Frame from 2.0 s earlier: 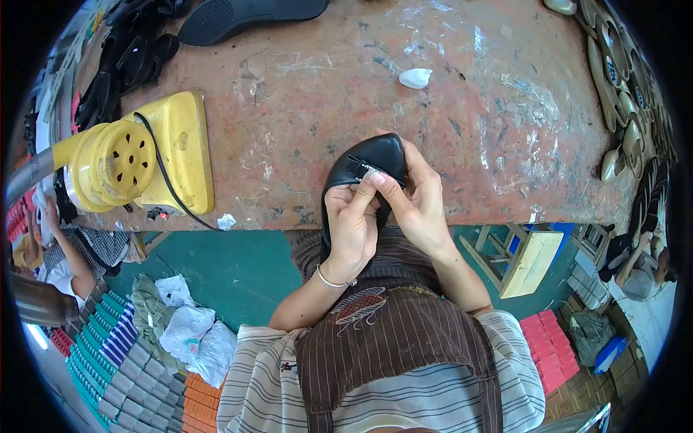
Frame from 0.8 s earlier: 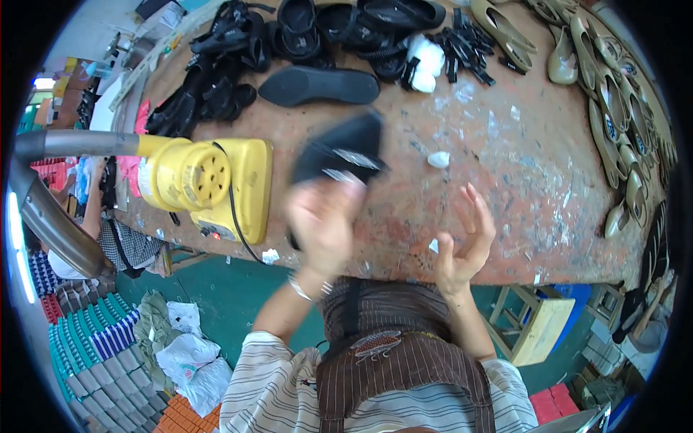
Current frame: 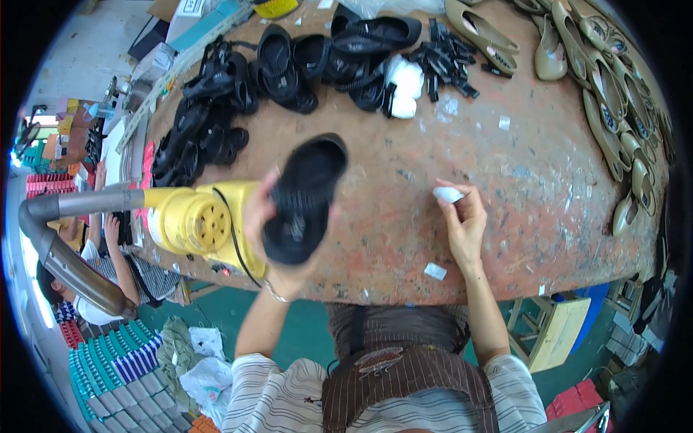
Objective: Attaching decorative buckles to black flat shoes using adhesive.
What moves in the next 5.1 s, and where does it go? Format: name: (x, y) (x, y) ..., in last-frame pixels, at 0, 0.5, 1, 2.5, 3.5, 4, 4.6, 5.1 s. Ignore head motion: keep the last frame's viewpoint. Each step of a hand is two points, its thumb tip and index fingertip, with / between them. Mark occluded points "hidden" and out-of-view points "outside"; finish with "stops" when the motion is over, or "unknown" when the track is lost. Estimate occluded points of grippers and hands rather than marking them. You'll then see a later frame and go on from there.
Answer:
small white glue bottle: (447, 195) (439, 248) (422, 238) (389, 255) (403, 190) stops
black pointed flat shoe: (303, 200) (371, 254) (367, 237) (369, 267) (370, 271) (369, 265) (367, 268) (352, 275)
black bow with rhinestone buckle: hidden hidden hidden hidden (469, 93) (383, 248) (375, 251) (361, 262)
left hand: (336, 208)/(284, 192) (351, 306)/(352, 288) (382, 250)/(368, 227) (385, 283)/(375, 250) (377, 285)/(364, 280) (376, 268)/(378, 251) (371, 261)/(379, 256) (354, 270)/(360, 267)
right hand: (442, 198)/(446, 190) (437, 253)/(439, 241) (424, 243)/(426, 228) (407, 264)/(404, 254) (468, 97)/(472, 87) (395, 250)/(395, 245) (386, 249)/(392, 243) (390, 264)/(398, 244)

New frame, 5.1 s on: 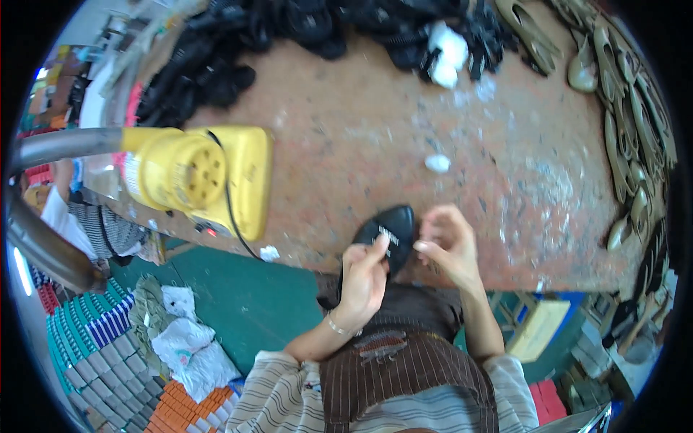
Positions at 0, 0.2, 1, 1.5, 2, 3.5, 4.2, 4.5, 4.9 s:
small white glue bottle: (437, 163) (437, 163) (436, 169) (461, 174) (501, 222) (425, 236) stops
black pointed flat shoe: (374, 249) (336, 181) hidden hidden hidden hidden hidden hidden hidden
black pointed flat shoe: (309, 16) (309, 16) outside (347, 152) (409, 236) (389, 242) stops
black pointed flat shoe: hidden hidden (313, 44) (310, 132) (314, 167) stops
left hand: (377, 244)/(383, 241) (311, 180)/(306, 169) (284, 33)/(270, 23) (303, 177)/(288, 160) (350, 239)/(358, 192) (401, 244)/(403, 232) (407, 244)/(404, 234) stops
right hand: (415, 242)/(425, 222) (466, 186)/(481, 169) (425, 178)/(434, 162) (456, 180)/(461, 171) (492, 218)/(498, 206) (426, 246)/(431, 230) (428, 243)/(434, 230) (428, 244)/(433, 233) (428, 243)/(435, 236)

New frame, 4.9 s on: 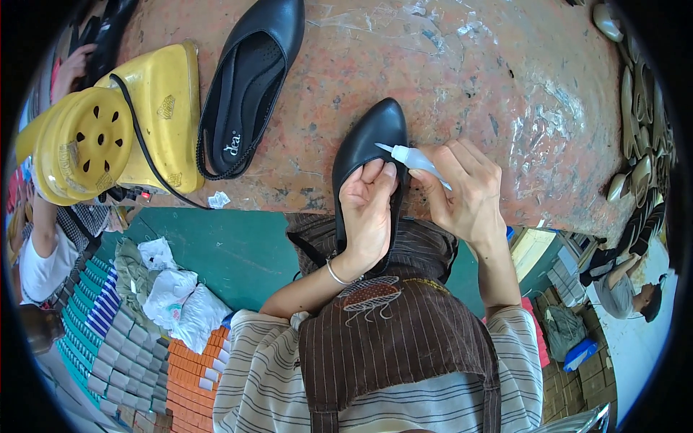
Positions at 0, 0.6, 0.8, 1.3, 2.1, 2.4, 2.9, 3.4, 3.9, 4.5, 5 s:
small white glue bottle: (415, 159) (469, 97) (446, 80) (446, 80) (446, 80) (446, 80) (446, 80) (446, 80) (454, 96) (448, 168) (423, 158)
black pointed flat shoe: (249, 87) (249, 87) (249, 87) (249, 87) (249, 87) (249, 87) (249, 87) (249, 87) (250, 64) (367, 172) (369, 165)
black bow with rhinestone buckle: hidden hidden hidden outside (380, 146) (381, 144) (377, 139) hidden hidden hidden hidden
left hand: (389, 168)/(388, 162) (391, 173)/(380, 174) (374, 175)/(362, 176) (373, 171)/(364, 168) (385, 165)/(388, 146) (382, 166)/(386, 148) (369, 146)/(386, 142) unknown
right hand: (420, 170)/(430, 163) (453, 110)/(460, 79) (444, 97)/(443, 65) outside (396, 143)/(400, 142) (397, 137)/(408, 140) (389, 146)/(403, 150) (446, 106)/(467, 79) (436, 98)/(445, 88) (433, 173)/(439, 152) (418, 169)/(426, 148)

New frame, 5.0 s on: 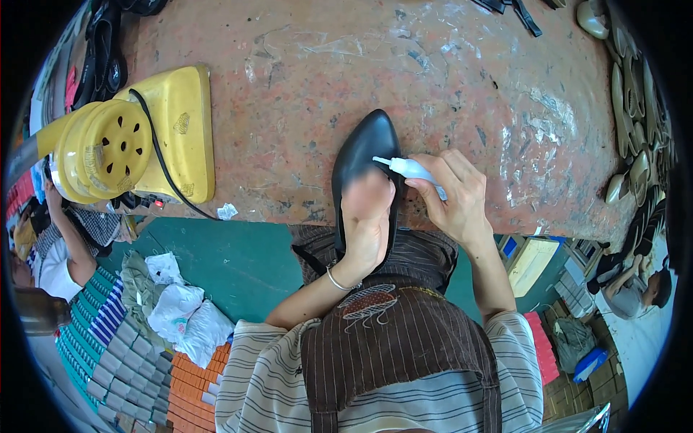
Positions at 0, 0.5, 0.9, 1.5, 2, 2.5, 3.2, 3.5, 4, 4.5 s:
small white glue bottle: (412, 169) (409, 169) (407, 168) (415, 171) (444, 89) stops
black pointed flat shoe: (365, 179) (366, 179) (365, 180) (364, 180) (364, 177) (363, 182) (368, 180) (366, 180) (361, 202) hidden
black bow with rhinestone buckle: (489, 3) (489, 3) (489, 3) (489, 3) (489, 3) outside (383, 156) (379, 155) (373, 186) hidden
left hand: (391, 190)/(378, 171) (395, 187)/(381, 155) (393, 186)/(383, 161) (392, 186)/(382, 161) (387, 184)/(369, 187) (379, 183)/(369, 186) (381, 176)/(387, 160) (379, 172)/(385, 158) (360, 194)/(367, 196) unknown
right hand: (410, 181)/(417, 161) (410, 180)/(419, 166) (411, 180)/(421, 172) (418, 180)/(430, 176) (441, 102)/(441, 77) (491, 19)/(492, 2) (405, 152)/(402, 150) (401, 153)/(401, 151) (448, 153)/(449, 146) (420, 109)/(441, 80)

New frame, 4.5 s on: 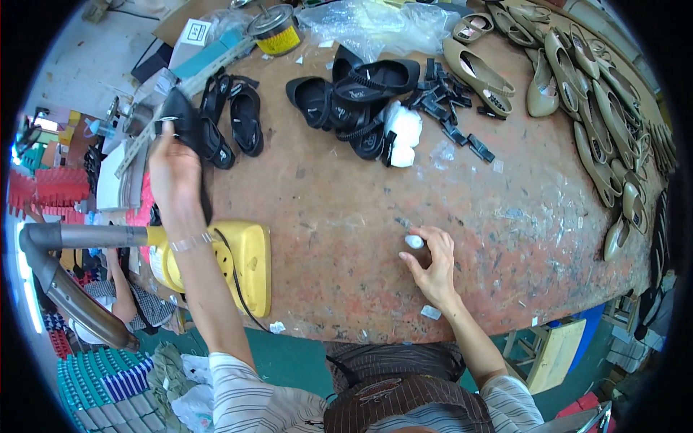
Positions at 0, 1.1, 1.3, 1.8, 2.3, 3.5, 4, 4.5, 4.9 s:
small white glue bottle: (414, 241) (431, 294) (416, 295) (389, 286) (384, 283) (380, 283) (383, 283) (410, 234) (409, 234)
black pointed flat shoe: (376, 79) (367, 306) (364, 307) (362, 296) (362, 295) (363, 295) (362, 296) (368, 296) (369, 299)
left hand: (166, 126)/(170, 115) (379, 363)/(351, 333) (368, 325)/(368, 305) (374, 296)/(371, 285) (371, 293)/(373, 291) (374, 291)/(375, 293) (372, 290)/(374, 295) (371, 296)/(365, 303) (371, 295)/(364, 302)
right hand: (406, 255)/(415, 232) (423, 299)/(426, 284) (413, 300)/(415, 283) (397, 293)/(396, 278) (396, 291)/(395, 278) (397, 292)/(399, 284) (399, 292)/(402, 283) (418, 243)/(412, 226) (482, 156)/(486, 141)

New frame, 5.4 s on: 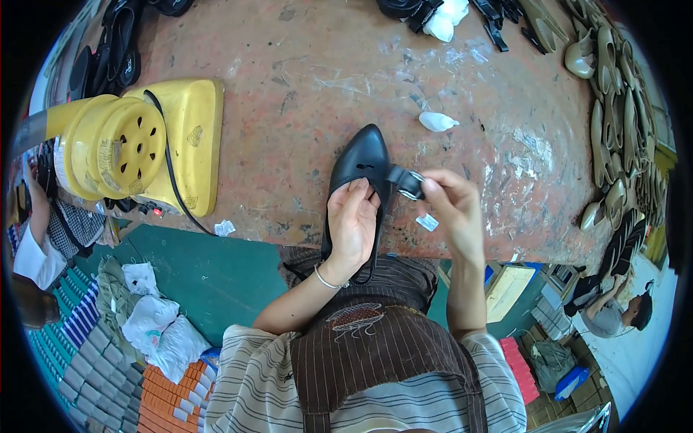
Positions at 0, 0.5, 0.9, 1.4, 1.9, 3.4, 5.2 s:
small white glue bottle: (436, 121) (436, 121) (436, 121) (436, 121) (436, 121) (457, 201) (420, 188)
black pointed flat shoe: (356, 193) (357, 193) (356, 193) (354, 198) (366, 209) hidden hidden
black pointed flat shoe: hidden hidden hidden hidden outside (390, 217) (380, 198)
black bow with rhinestone buckle: (407, 182) (366, 167) (364, 167) (362, 169) (370, 192) hidden hidden
left hand: (362, 181)/(365, 185) (364, 184)/(373, 179) (361, 185)/(372, 181) (357, 168)/(372, 168) (349, 182)/(374, 170) (364, 246)/(367, 225) (395, 200)/(394, 187)
right hand: (423, 183)/(414, 178) (381, 166)/(383, 163) (379, 166)/(383, 163) (376, 171)/(396, 157) (456, 157)/(464, 148) (439, 203)/(448, 190) (420, 199)/(426, 182)

